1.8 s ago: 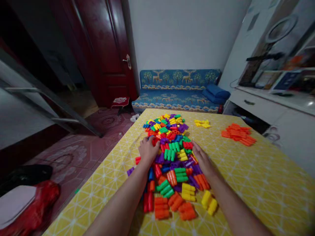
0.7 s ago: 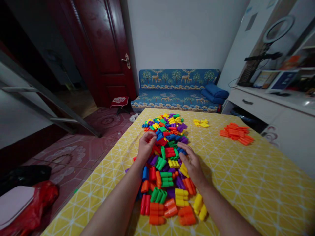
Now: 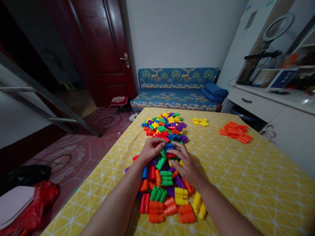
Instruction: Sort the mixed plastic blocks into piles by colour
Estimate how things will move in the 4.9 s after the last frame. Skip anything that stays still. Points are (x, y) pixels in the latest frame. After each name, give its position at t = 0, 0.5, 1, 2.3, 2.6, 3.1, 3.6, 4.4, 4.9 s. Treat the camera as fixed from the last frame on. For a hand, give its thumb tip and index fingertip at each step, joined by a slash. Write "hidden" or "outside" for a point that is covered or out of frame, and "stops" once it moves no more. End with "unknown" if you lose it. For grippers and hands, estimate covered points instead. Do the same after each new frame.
yellow plastic block: (172, 162) (172, 162) (172, 162) (172, 162) (202, 150) (208, 135) (202, 120) hidden hidden
pile of mixed plastic blocks: (165, 164) (165, 163) (165, 163) (165, 163) (165, 163) (165, 163) (165, 163) (165, 163) (161, 158)
left hand: (166, 143)/(168, 143) (158, 136)/(160, 135) (159, 136)/(160, 137) (159, 137)/(160, 138) (159, 137)/(160, 138) (159, 138)/(160, 138) (159, 137)/(160, 138) (159, 137)/(160, 138) (147, 132)/(152, 134)
right hand: (172, 160)/(167, 152) (190, 146)/(189, 150) (183, 167)/(180, 163) unknown

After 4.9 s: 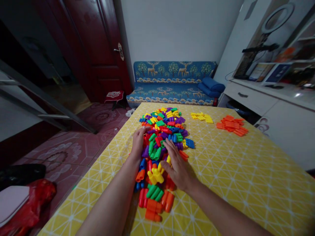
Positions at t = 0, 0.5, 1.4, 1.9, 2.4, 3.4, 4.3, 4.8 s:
left hand: (145, 127)/(151, 129) (149, 127)/(151, 128) (161, 126)/(164, 121) (169, 130)/(174, 129) (173, 132)/(175, 127) (173, 141)/(171, 134) (157, 139)/(160, 134) (156, 142)/(159, 139)
right hand: (163, 160)/(163, 142) (178, 134)/(178, 129) (181, 134)/(176, 136) (184, 133)/(178, 137) (184, 133)/(179, 138) (168, 146)/(169, 132) (176, 137)/(174, 132) (177, 137)/(173, 133)

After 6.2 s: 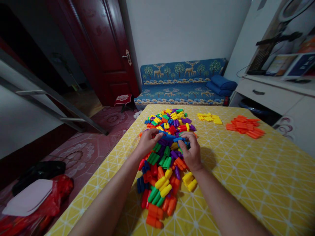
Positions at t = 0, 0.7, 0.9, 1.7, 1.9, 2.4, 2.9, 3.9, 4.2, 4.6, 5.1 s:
bunch of blue blocks: (173, 138) (175, 142) (175, 142) (190, 134) (188, 135) (217, 127) (215, 138) (226, 144) (262, 148) (259, 147) (271, 150)
left hand: (164, 134)/(162, 138) (161, 130)/(162, 133) (170, 137)/(171, 135) (166, 140)/(169, 139) stops
right hand: (179, 141)/(180, 139) (174, 143)/(176, 140) (174, 143)/(177, 132) (196, 131)/(194, 130) (193, 130)/(192, 131) (210, 127)/(220, 122) (208, 137)/(218, 130) (224, 146)/(223, 137) (257, 147)/(260, 139) (247, 144)/(256, 133) (188, 139)/(189, 132)

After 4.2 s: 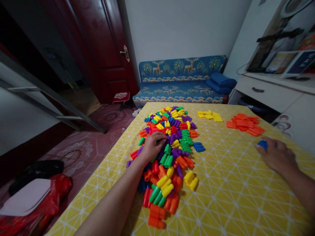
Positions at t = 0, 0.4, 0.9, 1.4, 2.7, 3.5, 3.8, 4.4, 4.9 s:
bunch of blue blocks: (262, 145) (261, 144) (275, 148) stops
orange plastic block: hidden hidden hidden hidden hidden (177, 135) (178, 138) (180, 137) (238, 137)
left hand: (166, 140)/(169, 139) (166, 139)/(169, 139) (165, 139)/(169, 139) (154, 130)/(158, 124) (145, 136)/(146, 129) (180, 137)/(182, 132) (181, 142)/(181, 131) (177, 142)/(177, 130) (174, 140)/(175, 132)
right hand: (257, 145)/(260, 136) (248, 142)/(257, 131) (189, 137)/(190, 129) (182, 141)/(181, 141) (182, 140)/(181, 140) (178, 145)/(185, 127) (176, 143)/(176, 131) (179, 140)/(177, 135) (231, 136)/(237, 130)

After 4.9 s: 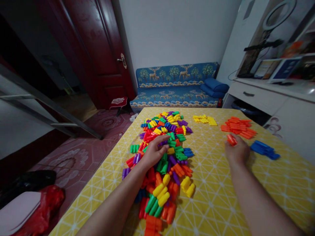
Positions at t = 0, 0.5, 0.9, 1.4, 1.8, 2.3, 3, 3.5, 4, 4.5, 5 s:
orange plastic block: (231, 140) (240, 137) hidden hidden hidden hidden hidden hidden hidden hidden hidden
left hand: (169, 146)/(171, 138) (170, 146)/(173, 142) (170, 147)/(173, 143) (170, 147)/(173, 143) (169, 148)/(173, 145) (168, 148)/(172, 145) (146, 143)/(153, 132) (152, 136)/(151, 128) (157, 137)/(155, 128) (155, 164)/(165, 145) (164, 157)/(166, 143)
right hand: (225, 139)/(231, 133) (220, 138)/(234, 136) (230, 132)/(236, 133) (220, 133)/(219, 128) (219, 134)/(223, 129) (191, 150)/(190, 142) (180, 154)/(176, 148) stops

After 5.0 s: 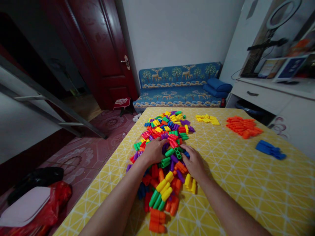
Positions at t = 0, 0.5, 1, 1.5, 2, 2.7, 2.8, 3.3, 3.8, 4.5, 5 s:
purple plastic block: hidden (159, 137) (171, 141) (177, 148) (176, 146) (219, 142) (221, 138) stops
left hand: (167, 155)/(169, 141) (164, 140)/(165, 137) (167, 135)/(171, 134) (188, 156)/(183, 143) (183, 145)/(178, 146) (170, 134)/(165, 139) (170, 134)/(165, 139) (179, 141)/(176, 142) (187, 153)/(186, 147) (167, 142)/(168, 142) (166, 141)/(167, 142)
right hand: (183, 152)/(179, 146) (181, 152)/(179, 146) (181, 153)/(181, 139) (182, 152)/(182, 145) (180, 153)/(180, 145) (213, 145)/(214, 148) (212, 145)/(213, 149) (204, 143)/(204, 137) (185, 154)/(181, 143) (195, 134)/(191, 124) (184, 131)/(179, 122)

